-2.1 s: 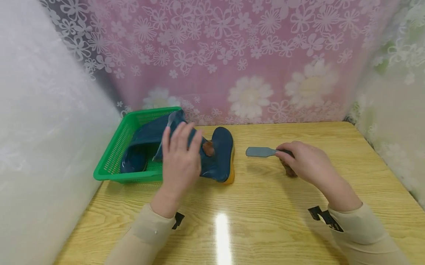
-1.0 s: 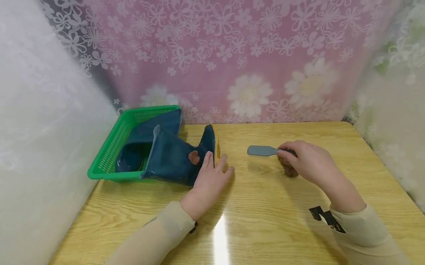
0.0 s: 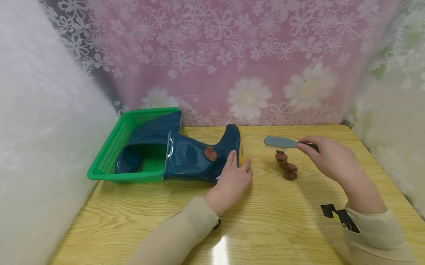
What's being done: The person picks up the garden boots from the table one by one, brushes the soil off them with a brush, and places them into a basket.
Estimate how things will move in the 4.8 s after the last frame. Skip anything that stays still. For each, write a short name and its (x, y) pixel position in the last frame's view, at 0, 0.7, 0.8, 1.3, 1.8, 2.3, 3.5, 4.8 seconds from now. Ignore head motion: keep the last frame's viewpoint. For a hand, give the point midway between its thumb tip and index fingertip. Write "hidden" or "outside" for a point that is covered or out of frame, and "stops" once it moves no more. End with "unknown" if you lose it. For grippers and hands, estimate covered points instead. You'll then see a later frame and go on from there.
dark blue rubber boot: (204, 158) (219, 165) (221, 165) (230, 164) (230, 164) (239, 160) (234, 165) hidden
grey-blue scrubbing brush: (290, 144) (294, 143) (294, 143) (295, 142) (292, 145) (290, 142) (272, 148) (249, 156)
small brown clump of soil: (211, 154) (217, 156) (219, 155) (231, 155) (230, 155) hidden (231, 155) (231, 159)
left hand: (249, 174) (262, 170) (265, 171) (274, 174) (276, 174) (247, 159) (221, 161) unknown
right hand: (300, 144) (305, 144) (305, 144) (306, 143) (302, 145) (300, 145) (282, 152) (259, 157)

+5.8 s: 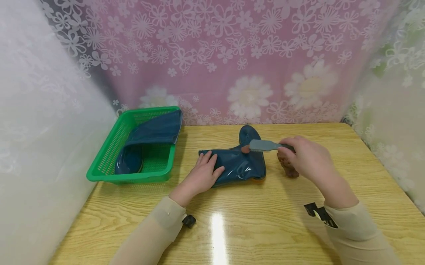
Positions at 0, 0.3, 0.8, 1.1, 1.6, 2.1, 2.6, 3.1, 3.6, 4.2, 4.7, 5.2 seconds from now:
grey-blue scrubbing brush: (272, 146) (276, 140) (258, 149) (264, 149) (279, 145) (290, 145) (271, 148) (283, 150) (279, 145) (273, 151) (284, 152) (285, 149)
small brown clump of soil: (246, 149) (245, 150) (245, 154) (248, 153) (257, 148) (268, 148) (264, 149) (260, 150) (254, 146) (249, 150) (258, 152) (263, 151)
right hand: (282, 149) (285, 143) (268, 152) (274, 151) (289, 150) (300, 148) (282, 152) (294, 154) (288, 149) (283, 155) (295, 153) (296, 152)

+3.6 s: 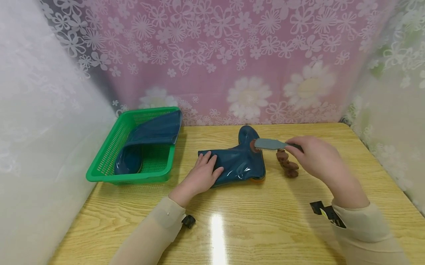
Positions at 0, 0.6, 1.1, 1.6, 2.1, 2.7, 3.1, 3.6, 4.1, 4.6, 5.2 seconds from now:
grey-blue scrubbing brush: (278, 145) (272, 151) (283, 152) (284, 149) (289, 153) (284, 155) (276, 148) (287, 151) (294, 155) (299, 155) (311, 151)
small brown clump of soil: (254, 146) (249, 150) (257, 152) (262, 151) (266, 157) (267, 162) (257, 153) (264, 153) (273, 157) (274, 157) (284, 153)
right hand: (287, 149) (282, 155) (294, 153) (295, 152) (300, 155) (294, 156) (287, 150) (297, 153) (304, 157) (309, 158) (321, 155)

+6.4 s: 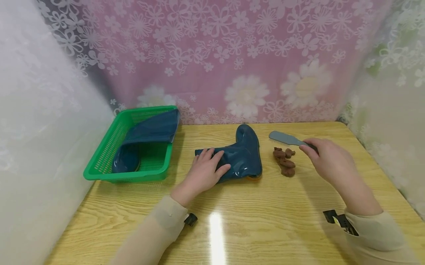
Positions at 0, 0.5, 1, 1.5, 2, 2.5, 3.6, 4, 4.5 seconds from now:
dark blue rubber boot: (234, 160) (235, 158) (232, 157) (231, 156) (230, 156) (227, 155) (209, 121) (182, 115) (152, 122)
grey-blue scrubbing brush: (293, 141) (286, 141) (286, 141) (287, 141) (287, 141) (287, 140) (292, 134) (288, 136) (282, 140)
left hand: (231, 159) (255, 162) (266, 164) (265, 166) (257, 167) (253, 167) (236, 138) (208, 132) (177, 132)
right hand: (303, 146) (297, 146) (298, 146) (298, 146) (299, 145) (300, 144) (306, 140) (301, 142) (295, 144)

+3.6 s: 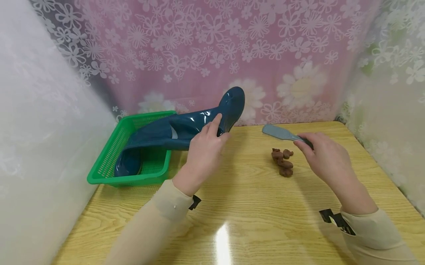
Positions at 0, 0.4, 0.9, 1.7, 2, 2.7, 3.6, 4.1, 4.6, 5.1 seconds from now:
dark blue rubber boot: (205, 124) (179, 119) (151, 126) (137, 138) (139, 139) (141, 138) (137, 141) stops
grey-blue scrubbing brush: (286, 135) (283, 136) (276, 140) (265, 143) (263, 143) (258, 144) (257, 144) (262, 146) (271, 146) (285, 146)
left hand: (231, 140) (204, 134) (175, 135) (159, 143) (161, 145) (164, 146) (176, 137) unknown
right hand: (299, 140) (295, 142) (289, 144) (279, 146) (277, 147) (271, 148) (270, 152) (277, 157) (289, 159) (298, 163)

